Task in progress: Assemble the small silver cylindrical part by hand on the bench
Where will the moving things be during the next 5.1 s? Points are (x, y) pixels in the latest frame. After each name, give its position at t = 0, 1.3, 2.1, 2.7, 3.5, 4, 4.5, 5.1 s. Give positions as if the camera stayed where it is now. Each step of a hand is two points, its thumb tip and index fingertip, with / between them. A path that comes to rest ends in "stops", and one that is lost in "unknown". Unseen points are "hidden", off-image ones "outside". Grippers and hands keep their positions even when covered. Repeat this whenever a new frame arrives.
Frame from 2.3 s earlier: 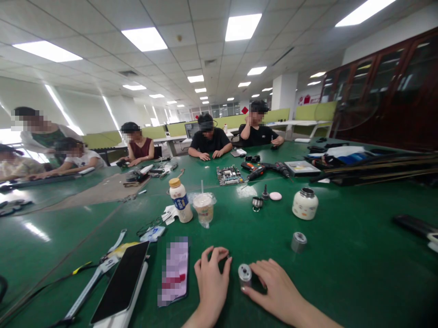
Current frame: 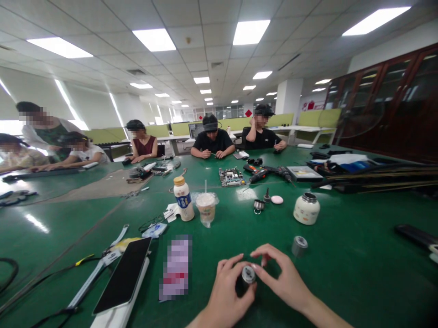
left hand: (250, 284)/(256, 267) (252, 287)/(255, 265) (253, 287)/(255, 264) (253, 287)/(256, 264) (258, 293)/(260, 272) (258, 292)/(261, 268) (258, 293)/(258, 271) (259, 289)/(255, 268)
right hand: (254, 265)/(253, 263) (250, 267)/(251, 271) (255, 269)/(246, 261) (253, 274)/(246, 266) (250, 273)/(247, 255) (252, 278)/(248, 271) (262, 247)/(261, 242) (254, 255)/(252, 253)

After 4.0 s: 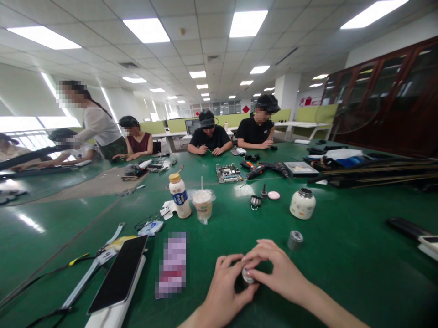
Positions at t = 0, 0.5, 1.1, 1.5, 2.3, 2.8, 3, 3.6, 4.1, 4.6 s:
left hand: (254, 287)/(257, 263) (254, 287)/(254, 266) (255, 284)/(251, 263) (252, 282)/(248, 268) stops
right hand: (248, 273)/(244, 267) (258, 243)/(257, 238) (250, 251)/(248, 249) (247, 266)/(243, 267) (255, 261)/(247, 253) (249, 258)/(248, 259) (257, 242)/(257, 242) (249, 259)/(247, 260) (249, 260)/(248, 254) (251, 255)/(250, 249)

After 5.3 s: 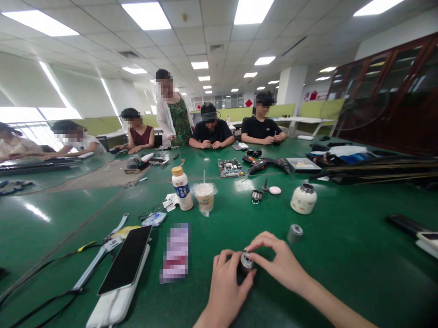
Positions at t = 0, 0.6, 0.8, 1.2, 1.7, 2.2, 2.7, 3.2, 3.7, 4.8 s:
right hand: (250, 252)/(249, 252) (248, 254)/(248, 251) (253, 241)/(254, 236) (249, 253)/(248, 248) (259, 239)/(259, 235) (248, 254)/(247, 253) (249, 254)/(249, 251) (250, 252)/(249, 253) (258, 239)/(258, 237) (253, 242)/(254, 244)

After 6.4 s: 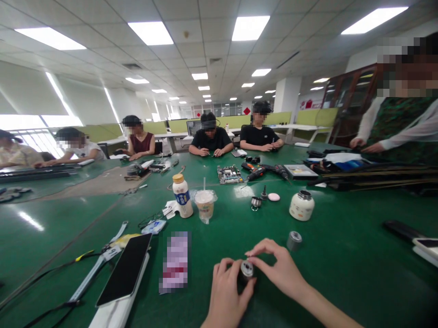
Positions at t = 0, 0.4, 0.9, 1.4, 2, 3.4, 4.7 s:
right hand: (250, 254)/(252, 255) (259, 243)/(260, 244) (249, 264)/(247, 266) (248, 265)/(246, 255) (259, 243)/(258, 241) (250, 264)/(247, 257) (249, 266)/(245, 262)

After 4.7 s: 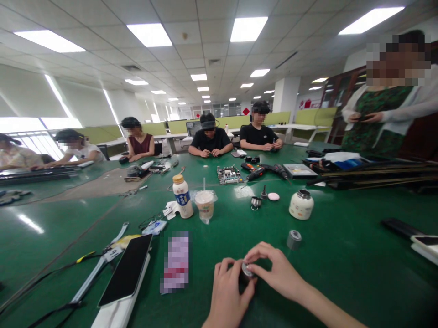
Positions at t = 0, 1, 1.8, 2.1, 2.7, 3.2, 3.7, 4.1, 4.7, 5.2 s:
right hand: (249, 266)/(246, 262) (258, 245)/(259, 243) (249, 266)/(247, 265) (250, 263)/(246, 262) (249, 266)/(246, 256) (251, 254)/(252, 256) (258, 249)/(257, 248) (250, 256)/(252, 256) (250, 267)/(250, 271) (249, 265)/(247, 269)

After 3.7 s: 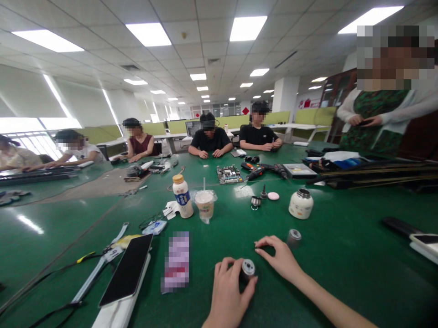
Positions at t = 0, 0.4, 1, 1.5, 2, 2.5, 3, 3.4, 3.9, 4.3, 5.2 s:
right hand: (258, 248)/(257, 247) (250, 255)/(252, 255) (250, 265)/(250, 270) (249, 264)/(247, 267) (255, 247)/(256, 250) (255, 249)/(256, 253) (248, 265)/(248, 272) (261, 235)/(265, 214) (248, 270)/(239, 261) (249, 266)/(242, 267) (251, 254)/(253, 257)

